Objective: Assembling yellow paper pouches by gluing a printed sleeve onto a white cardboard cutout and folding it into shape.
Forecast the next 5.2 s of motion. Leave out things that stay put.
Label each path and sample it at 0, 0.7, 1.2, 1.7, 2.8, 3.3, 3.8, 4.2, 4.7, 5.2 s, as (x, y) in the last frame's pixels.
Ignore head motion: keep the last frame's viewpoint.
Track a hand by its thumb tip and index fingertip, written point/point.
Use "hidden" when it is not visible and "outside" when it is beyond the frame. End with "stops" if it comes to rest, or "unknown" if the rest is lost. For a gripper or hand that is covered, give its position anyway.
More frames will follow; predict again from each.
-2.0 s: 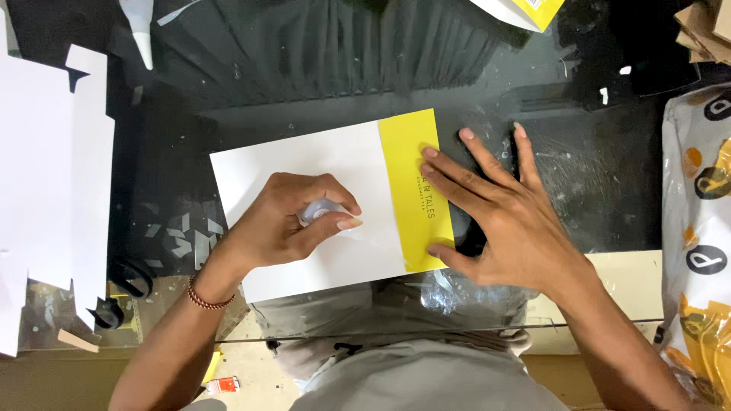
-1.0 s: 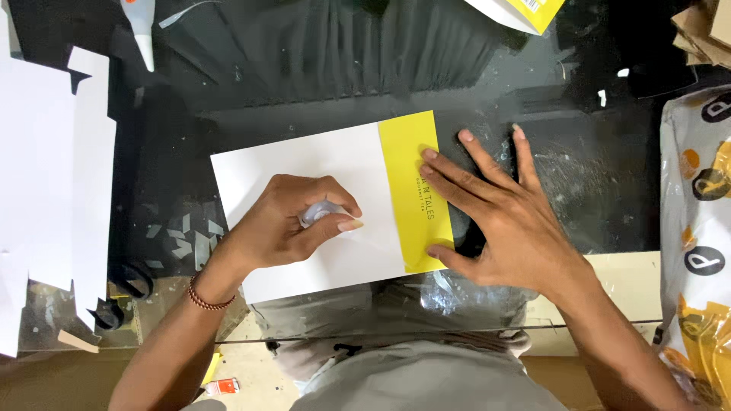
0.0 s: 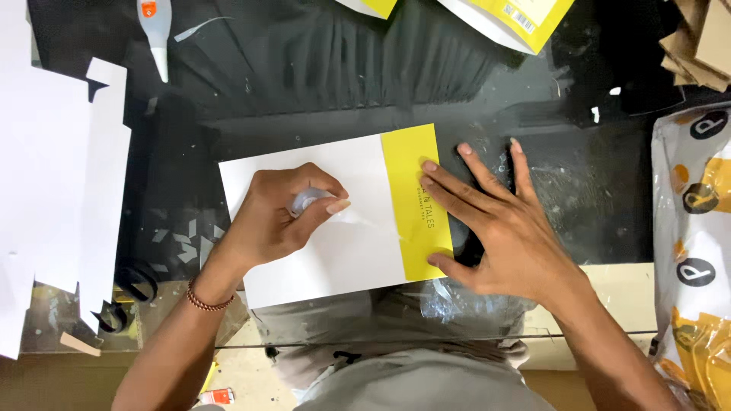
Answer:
glue bottle with long thin nozzle: (310, 202) (291, 180) (281, 171) (267, 158) (227, 111) stops
yellow printed paper sleeve with white inside: (338, 216) (338, 216) (338, 216) (338, 216) (328, 257) (334, 300) (345, 306) (366, 321) (373, 284) (371, 267)
left hand: (343, 203)/(339, 201) (323, 175)/(321, 175) (310, 159)/(307, 164) (291, 143)/(290, 149) (237, 151)/(152, 103) (248, 355)/(240, 387) outside/(243, 291) (361, 407)/(313, 280) (372, 296)/(371, 249) (390, 267)/(370, 212)
right hand: (432, 256)/(423, 181) (432, 259)/(422, 183) (432, 262)/(419, 187) (428, 266)/(414, 193) (425, 289)/(409, 229) (428, 311)/(412, 269) (421, 304)/(403, 236) (419, 303)/(405, 229) (419, 299)/(404, 222) (417, 300)/(402, 215)

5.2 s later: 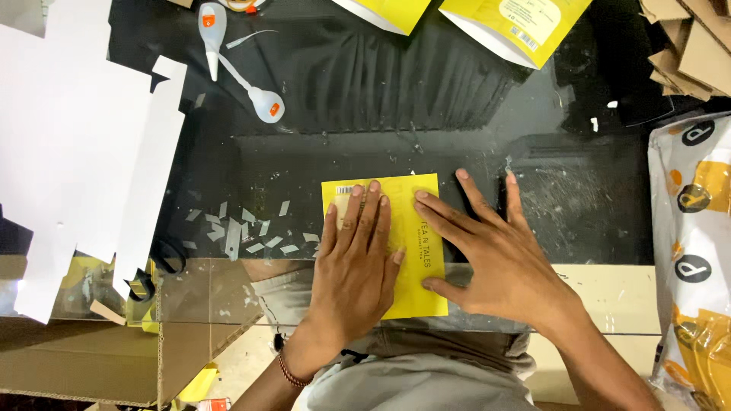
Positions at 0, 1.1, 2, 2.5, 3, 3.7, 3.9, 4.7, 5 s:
yellow printed paper sleeve with white inside: (384, 247) (384, 246) (384, 248) (384, 247) (383, 249) (383, 249) (384, 250) (382, 229) (384, 224)
left hand: (401, 249)/(385, 198) (405, 292)/(392, 242) (397, 281)/(405, 240) (396, 235)/(398, 196) (402, 272)/(403, 236) (385, 206)/(378, 168) (372, 213)/(349, 175) (307, 228)/(305, 240) (297, 244)/(294, 251)
right hand: (425, 283)/(414, 200) (426, 284)/(417, 201) (425, 284)/(420, 203) (424, 283)/(420, 200) (423, 284)/(420, 201) (427, 283)/(424, 197) (434, 266)/(437, 189) (466, 280)/(469, 239) (466, 279)/(463, 242)

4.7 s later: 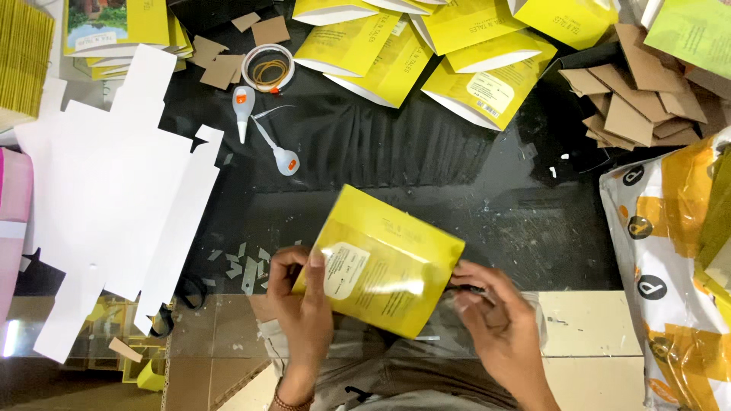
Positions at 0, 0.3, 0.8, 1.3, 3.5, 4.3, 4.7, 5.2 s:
yellow printed paper sleeve with white inside: (383, 261) (384, 256) (386, 257) (432, 259) (466, 19) outside stops
left hand: (319, 257)/(317, 268) (311, 270)/(308, 278) (310, 272)/(304, 280) (361, 273)/(356, 263) outside (441, 215)/(451, 191) (431, 223)/(441, 204) (432, 225)/(442, 205)
right hand: (458, 303)/(458, 267) (457, 299)/(452, 267) (465, 293)/(458, 265) (485, 308)/(464, 264) outside outside outside outside

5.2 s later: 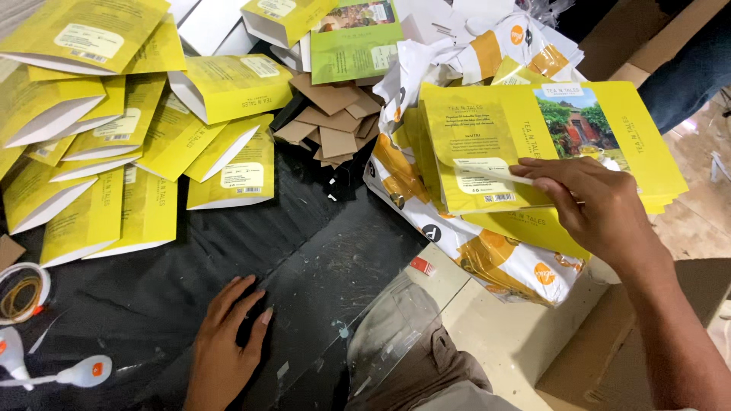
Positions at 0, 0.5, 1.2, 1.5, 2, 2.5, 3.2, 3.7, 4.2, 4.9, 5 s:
glue bottle with long thin nozzle: (87, 371) (87, 371) (87, 371) (87, 371) (87, 371) (87, 371) (87, 371) (123, 372) (194, 399) stops
yellow printed paper sleeve with white inside: (551, 143) (542, 156) (238, 400) (245, 389) (231, 394) (229, 383) (241, 394) (230, 393) (211, 368) (201, 366) (201, 366)
left hand: (267, 316)/(266, 292) (246, 339)/(242, 322) outside outside outside (272, 356)/(245, 321) (112, 398)/outside (130, 368)/(96, 356) (217, 403)/(195, 384) (212, 384)/(202, 378) (216, 383)/(206, 378)
right hand: (537, 185)/(523, 173) (582, 249)/(555, 210) (338, 282)/(324, 268) (303, 297)/(267, 279) (271, 341)/(241, 312) (330, 387)/(296, 350) (323, 362)/(242, 301) (293, 357)/(251, 339) (296, 353)/(239, 308) (283, 351)/(267, 334) (284, 352)/(272, 331)

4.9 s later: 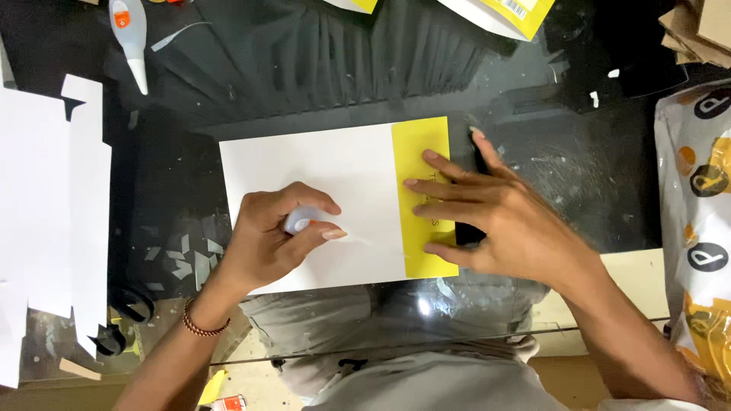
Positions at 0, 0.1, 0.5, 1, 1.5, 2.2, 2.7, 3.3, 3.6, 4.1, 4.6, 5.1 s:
glue bottle with long thin nozzle: (306, 220) (307, 221) (313, 229) (314, 230) (313, 231) (314, 229) (314, 231) (294, 207) (288, 203) (271, 188) (258, 174) (215, 122)
left hand: (340, 230)/(333, 216) (345, 231)/(335, 217) (350, 240)/(341, 226) (353, 243)/(343, 229) (352, 242)/(342, 229) (352, 241)/(343, 228) (354, 243)/(342, 229) (330, 207)/(319, 200) (321, 198)/(311, 191) (300, 177)/(292, 175) (268, 157)/(266, 158) (220, 132)/(201, 114)
right hand: (425, 249)/(421, 219) (425, 250)/(429, 221) (429, 259)/(434, 217) (428, 259)/(436, 215) (428, 259)/(434, 213) (429, 261)/(440, 213) (428, 260)/(441, 216) (426, 271)/(435, 226) (428, 278)/(434, 234) (429, 284)/(431, 241) stops

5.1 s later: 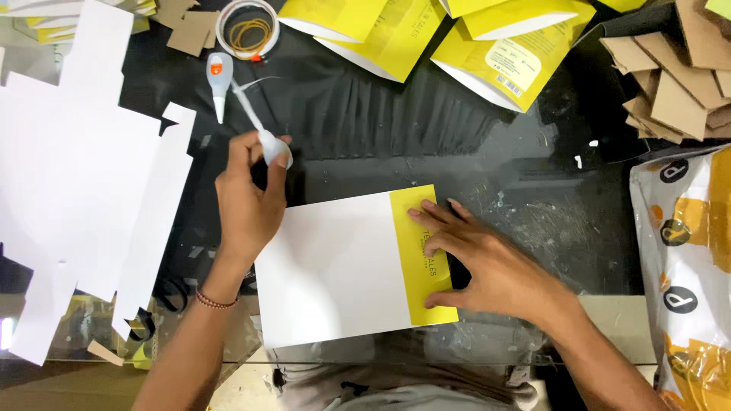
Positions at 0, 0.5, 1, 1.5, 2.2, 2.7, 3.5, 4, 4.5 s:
yellow printed paper sleeve with white inside: (352, 266) (353, 276) (345, 328) (375, 274) (393, 275) stops
left hand: (279, 155)/(268, 141) (290, 166)/(240, 123) (277, 369)/(237, 410) (333, 324)/(296, 252) (396, 268)/(395, 228) (394, 269)/(392, 226) (394, 270)/(389, 226) stops
right hand: (429, 306)/(437, 266) (426, 318)/(441, 278) (412, 371)/(428, 329) (413, 320)/(431, 284) (431, 302)/(433, 282) (429, 303)/(434, 280) (427, 302)/(416, 267) (426, 256)/(409, 232) (438, 256)/(427, 223)

